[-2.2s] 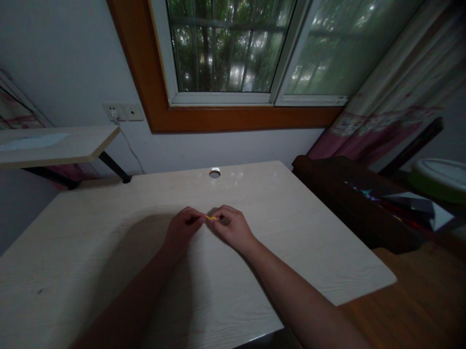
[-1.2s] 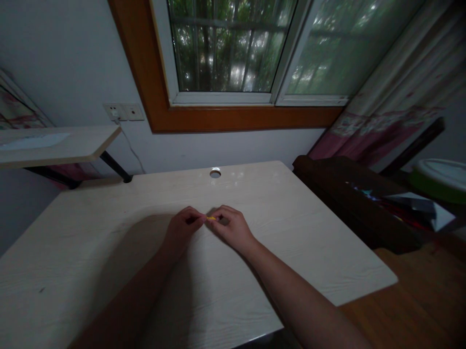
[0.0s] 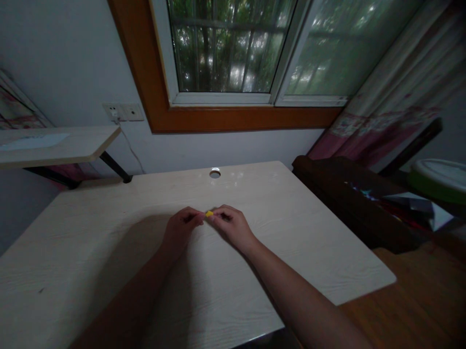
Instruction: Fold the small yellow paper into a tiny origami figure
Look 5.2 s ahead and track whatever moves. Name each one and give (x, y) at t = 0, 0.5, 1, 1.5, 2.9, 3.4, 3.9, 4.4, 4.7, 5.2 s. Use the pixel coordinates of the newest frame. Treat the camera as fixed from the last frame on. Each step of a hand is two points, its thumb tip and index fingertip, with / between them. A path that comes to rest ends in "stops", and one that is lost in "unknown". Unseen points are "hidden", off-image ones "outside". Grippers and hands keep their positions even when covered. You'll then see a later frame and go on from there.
left hand: (203, 215)/(202, 219) (204, 216)/(204, 219) (201, 212)/(201, 217) (204, 218)/(204, 207) (203, 215)/(202, 214) (204, 216)/(203, 217) (206, 218)/(204, 213) stops

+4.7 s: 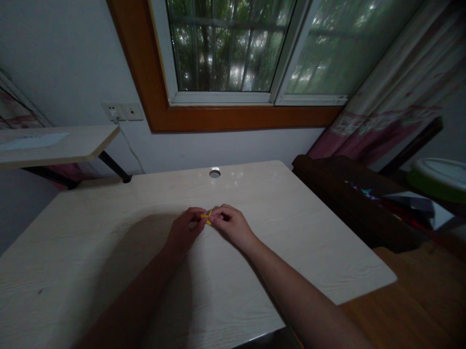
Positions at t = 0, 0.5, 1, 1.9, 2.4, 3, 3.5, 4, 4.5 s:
left hand: (206, 219)/(205, 213) (205, 220)/(205, 212) (204, 218)/(201, 211) (204, 219)/(203, 212) (206, 219)/(204, 220) (205, 219)/(202, 219) (206, 220)/(203, 220) (205, 222)/(200, 222) (205, 223)/(199, 224)

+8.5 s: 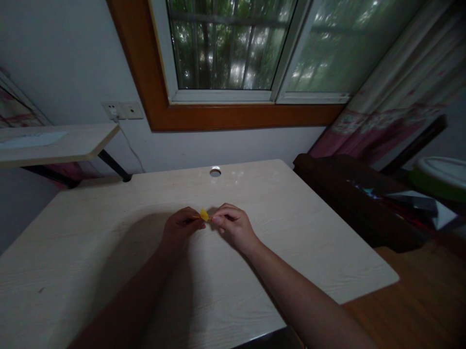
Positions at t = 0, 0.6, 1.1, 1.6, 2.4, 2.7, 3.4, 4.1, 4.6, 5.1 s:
left hand: (205, 221)/(201, 221) (206, 220)/(205, 221) (204, 216)/(202, 217) (207, 218)/(205, 219) (205, 215)/(203, 216) (201, 216)/(204, 211) (203, 219)/(206, 217) (204, 216)/(205, 216) (206, 219)/(206, 218) (206, 221)/(206, 221)

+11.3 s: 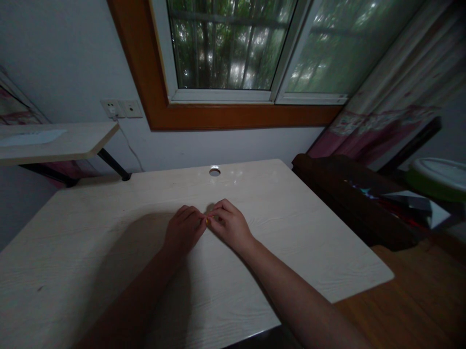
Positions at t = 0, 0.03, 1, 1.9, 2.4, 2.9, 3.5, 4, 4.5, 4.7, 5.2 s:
small yellow paper: (206, 220) (207, 220) (207, 219) (206, 219) (207, 219) (205, 216) (206, 217) (207, 216) (197, 212) (202, 215) (206, 217)
left hand: (205, 219)/(204, 223) (205, 219)/(204, 222) (205, 219)/(206, 221) (205, 219)/(206, 224) (206, 221)/(206, 224) (205, 219)/(206, 222) (205, 217)/(205, 222) (204, 216)/(203, 221) (193, 212)/(194, 215) (198, 213)/(199, 217) (203, 216)/(204, 219)
right hand: (210, 219)/(207, 218) (210, 219)/(207, 216) (212, 218)/(209, 218) (211, 220)/(210, 221) (210, 220)/(210, 221) (209, 219)/(209, 217) (211, 217)/(209, 217) (212, 216)/(212, 215) (221, 211)/(221, 211) (214, 213)/(211, 209) (212, 215)/(208, 216)

